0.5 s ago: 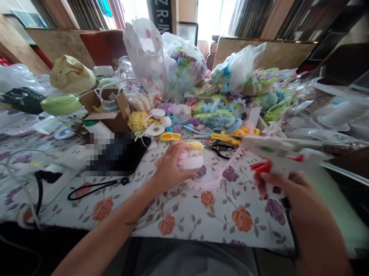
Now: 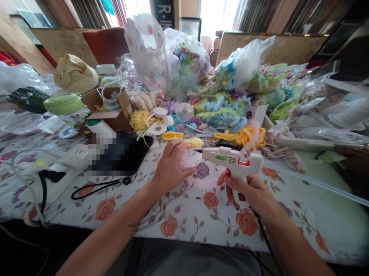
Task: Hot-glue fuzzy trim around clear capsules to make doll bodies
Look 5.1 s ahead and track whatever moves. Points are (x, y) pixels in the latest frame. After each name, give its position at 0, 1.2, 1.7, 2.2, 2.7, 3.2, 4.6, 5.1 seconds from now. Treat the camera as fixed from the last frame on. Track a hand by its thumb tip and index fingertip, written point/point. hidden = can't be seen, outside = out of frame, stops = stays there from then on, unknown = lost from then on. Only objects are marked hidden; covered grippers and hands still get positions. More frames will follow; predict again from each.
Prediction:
white hot glue gun: (238, 164) (233, 164) (235, 162) (236, 161) (231, 162) (236, 161) (256, 160) (347, 172)
left hand: (198, 168)/(191, 147) (198, 168)/(193, 148) (198, 169)/(193, 147) (198, 168)/(192, 147) (198, 169)/(192, 146) (198, 169)/(191, 146) (195, 165)/(183, 140) (195, 162)/(183, 141)
right hand: (223, 177)/(221, 186) (219, 177)/(225, 192) (220, 176)/(226, 192) (222, 176)/(222, 186) (217, 177)/(221, 191) (221, 175)/(227, 191) (246, 172)/(243, 178) (333, 178)/(333, 184)

